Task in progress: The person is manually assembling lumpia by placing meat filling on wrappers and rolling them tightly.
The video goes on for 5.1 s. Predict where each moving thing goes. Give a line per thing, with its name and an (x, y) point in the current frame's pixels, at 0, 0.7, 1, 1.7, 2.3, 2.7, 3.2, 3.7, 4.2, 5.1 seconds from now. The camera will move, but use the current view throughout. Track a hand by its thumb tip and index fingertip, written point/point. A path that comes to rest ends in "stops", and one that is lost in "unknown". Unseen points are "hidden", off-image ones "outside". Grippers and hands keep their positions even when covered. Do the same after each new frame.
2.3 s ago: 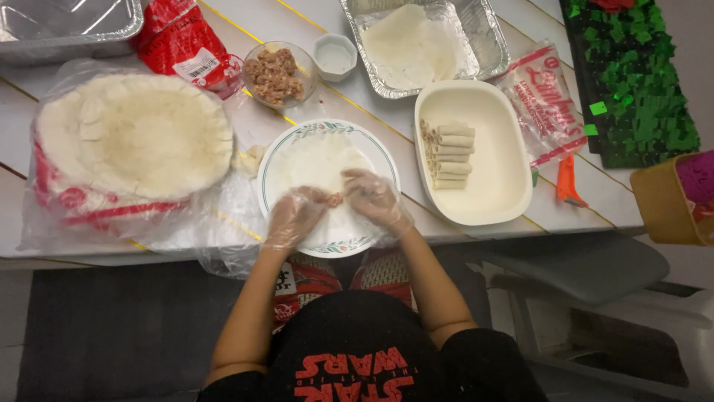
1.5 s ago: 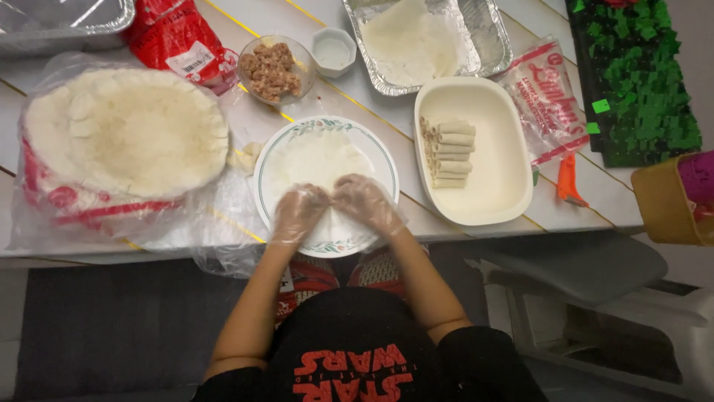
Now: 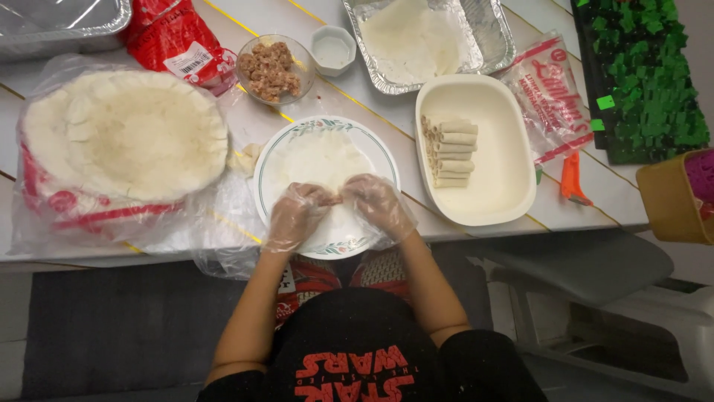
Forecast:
left hand: (327, 210)/(329, 199) (333, 205)/(333, 198) (334, 205)/(332, 201) (306, 198)/(311, 197) (326, 204)/(326, 201) (329, 204)/(325, 196) (336, 203)/(330, 191) (328, 205)/(327, 199) (329, 198)/(325, 194) (321, 203)/(321, 199)

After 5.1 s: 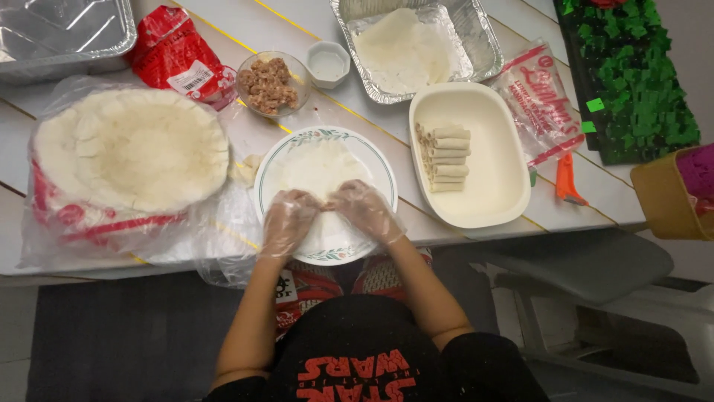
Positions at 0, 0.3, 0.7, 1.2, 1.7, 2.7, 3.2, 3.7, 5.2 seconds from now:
thin white lumpia wrapper: (319, 191) (319, 191) (319, 191) (319, 191) (318, 191) (325, 188) (332, 185) stops
left hand: (319, 213)/(319, 209) (308, 217)/(311, 217) (329, 212)/(327, 205) (273, 200)/(268, 188) (260, 201)/(253, 189) (291, 211)/(296, 198) (307, 215)/(318, 201) (304, 157)/(308, 152) (295, 142)/(293, 143)
right hand: (337, 211)/(333, 207) (341, 213)/(338, 208) (344, 214)/(343, 208) (337, 203)/(340, 191) (294, 218)/(296, 218) (313, 202)/(311, 190) (335, 201)/(336, 188) (342, 211)/(334, 202) (350, 207)/(335, 198)

